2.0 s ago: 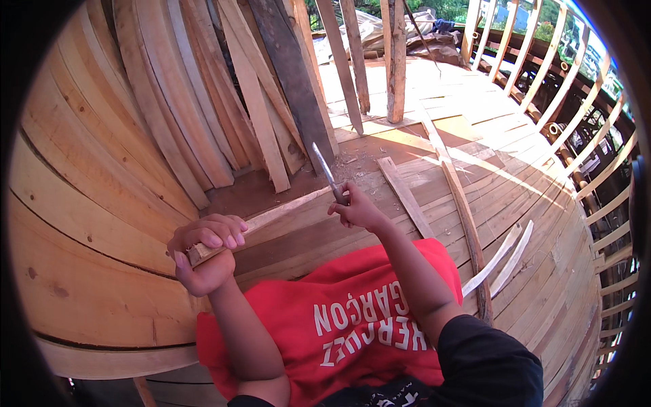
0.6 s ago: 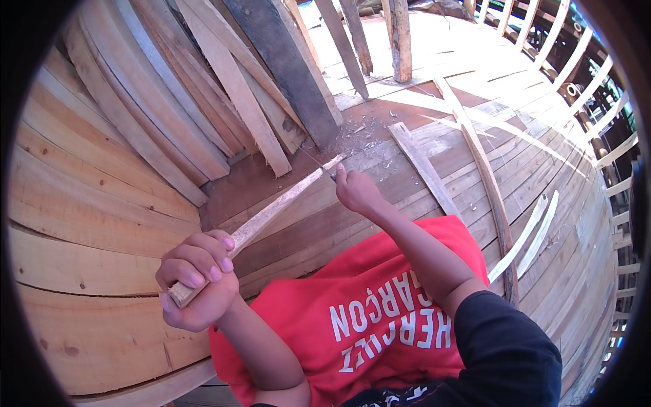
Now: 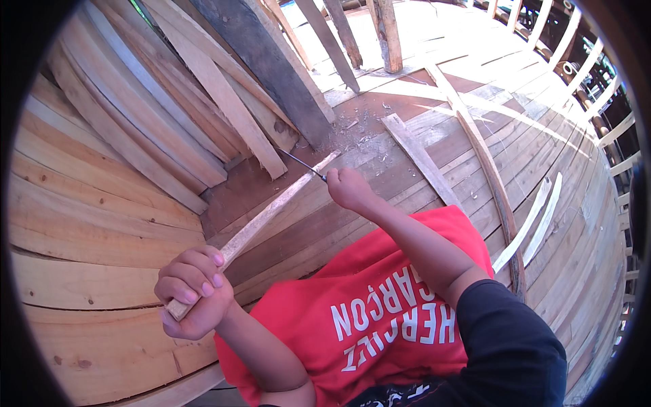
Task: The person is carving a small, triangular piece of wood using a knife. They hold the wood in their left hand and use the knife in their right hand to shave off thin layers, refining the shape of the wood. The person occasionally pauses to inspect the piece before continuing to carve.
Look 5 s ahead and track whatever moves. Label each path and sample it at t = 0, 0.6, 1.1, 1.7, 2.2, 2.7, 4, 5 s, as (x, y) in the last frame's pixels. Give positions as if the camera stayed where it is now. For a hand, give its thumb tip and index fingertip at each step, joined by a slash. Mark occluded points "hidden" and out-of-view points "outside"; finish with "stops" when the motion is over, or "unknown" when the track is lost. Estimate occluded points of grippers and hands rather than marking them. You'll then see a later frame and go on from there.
tapered triangular wood piece: (256, 224) (265, 230) (260, 229) (259, 235) (257, 231) (251, 241) (295, 241) (293, 213)
carving knife: (310, 170) (319, 167) (299, 178) (315, 167) (284, 176) (304, 171) (359, 191) (359, 191)
small black electronic module with fan: hidden hidden hidden hidden hidden hidden (514, 364) (519, 351)
left hand: (163, 317)/(200, 303) (175, 324)/(211, 311) (162, 314)/(194, 296) (171, 306)/(192, 274) (165, 309)/(184, 279) (166, 303)/(188, 275) (202, 287)/(234, 264) (194, 268)/(215, 243)
right hand: (330, 171)/(335, 187) (334, 169)/(340, 186) (318, 177)/(321, 197) (330, 164)/(330, 179) (314, 172)/(317, 188) (319, 170)/(326, 182) (531, 242)/(531, 238) (505, 356)/(506, 354)

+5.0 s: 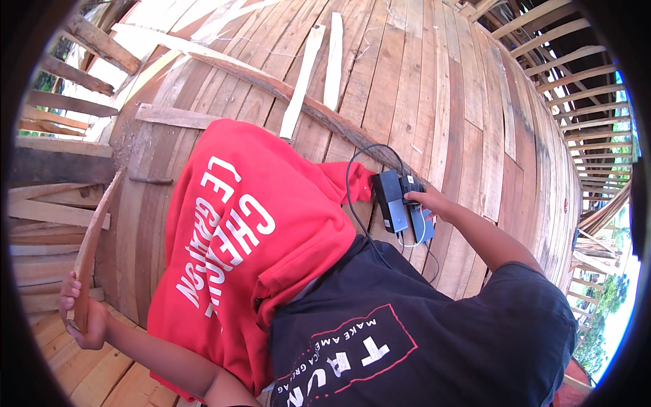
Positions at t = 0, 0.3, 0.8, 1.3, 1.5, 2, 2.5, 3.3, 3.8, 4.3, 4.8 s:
tapered triangular wood piece: (91, 244) (91, 243) (89, 247) (90, 249) (90, 250) (89, 250) (89, 249) (90, 254) (85, 264) (78, 283) (61, 317)
blue smartphone: (422, 220) (422, 220) (422, 220) (420, 216) (420, 216) (438, 209) (442, 212) (423, 221) (413, 229) hidden hidden
small black electronic module with fan: (411, 186) (416, 184) (395, 191) (395, 190) (395, 190) (395, 190) (395, 190) (395, 190) (395, 190) hidden hidden
left hand: (76, 327)/(70, 301) (78, 330)/(70, 306) (79, 338)/(69, 312) (78, 338)/(68, 312) (78, 337)/(69, 311) (79, 338)/(69, 312) (78, 337)/(69, 312) (81, 336)/(72, 313) (78, 334)/(75, 313) (81, 346)/(78, 324) unknown
right hand: (407, 201)/(413, 197) (408, 189)/(425, 186) (402, 187)/(416, 188) (409, 213)/(433, 200) (409, 214)/(430, 198) (447, 199)/(433, 202) (453, 197)/(429, 206) (414, 221)/(428, 211) (365, 179)/(381, 163) (130, 187)/(142, 175) (169, 185)/(167, 167)

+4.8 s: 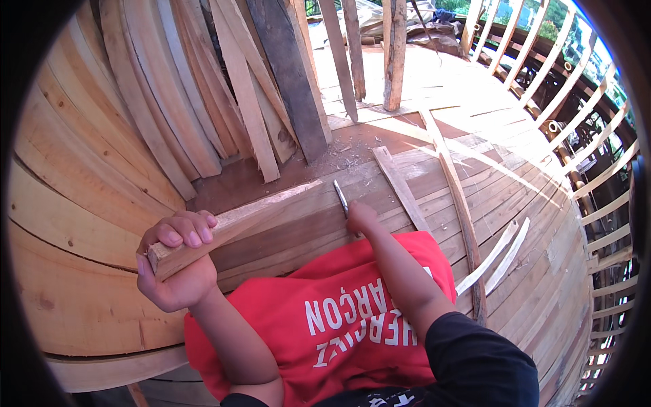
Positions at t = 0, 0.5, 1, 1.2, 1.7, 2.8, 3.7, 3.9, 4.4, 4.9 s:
tapered triangular wood piece: (232, 226) (233, 223) (230, 234) (242, 227) (248, 222) (252, 223) (246, 228) (242, 222) (228, 232) (219, 228)
carving knife: (344, 203) (346, 192) (358, 185) (319, 187) (283, 198) (298, 193) (266, 202) (299, 192) (273, 204) (325, 190)
left hand: (136, 263)/(174, 245) (112, 293)/(137, 287) (112, 314)/(138, 306) (139, 291)/(169, 293) (154, 278)/(192, 289) (148, 278)/(193, 274) (142, 277)/(163, 268) (134, 267)/(153, 259) (145, 278)/(165, 269) (138, 262)/(156, 258)
right hand: (346, 223)/(356, 209) (359, 204)/(362, 195) (367, 197)/(371, 192) (331, 201)/(336, 200) (298, 211)/(305, 225) (320, 198)/(320, 216) (305, 200)/(306, 224) (315, 197)/(313, 217) (301, 204)/(306, 225) (334, 192)/(337, 210)

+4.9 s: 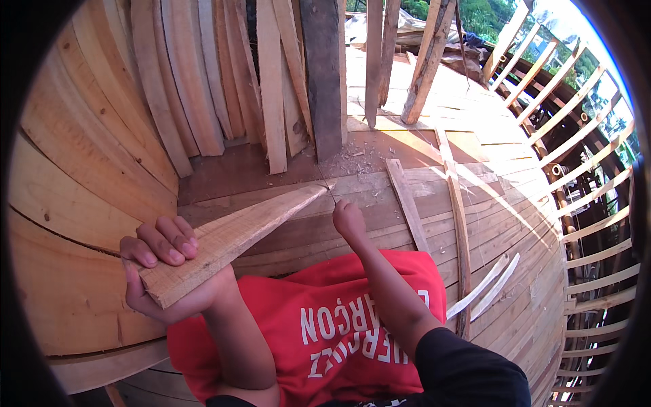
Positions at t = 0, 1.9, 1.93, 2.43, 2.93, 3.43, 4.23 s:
tapered triangular wood piece: (234, 236) (224, 243) (229, 241) (225, 242) (241, 240) (228, 239) (255, 217)
carving knife: (332, 194) (325, 191) (328, 191) (294, 198) (325, 186) (300, 193) (302, 186)
left hand: (128, 268)/(151, 265) (123, 265)/(147, 263) (124, 265)/(149, 263) (117, 268)/(146, 268) (122, 267)/(153, 268) (118, 265)/(146, 270) (118, 265)/(131, 261)
right hand: (341, 198)/(340, 217) (339, 197)/(339, 211) (339, 197)/(338, 211) (321, 197)/(321, 212) (334, 192)/(332, 209) (322, 193)/(320, 213) (313, 196)/(317, 215)

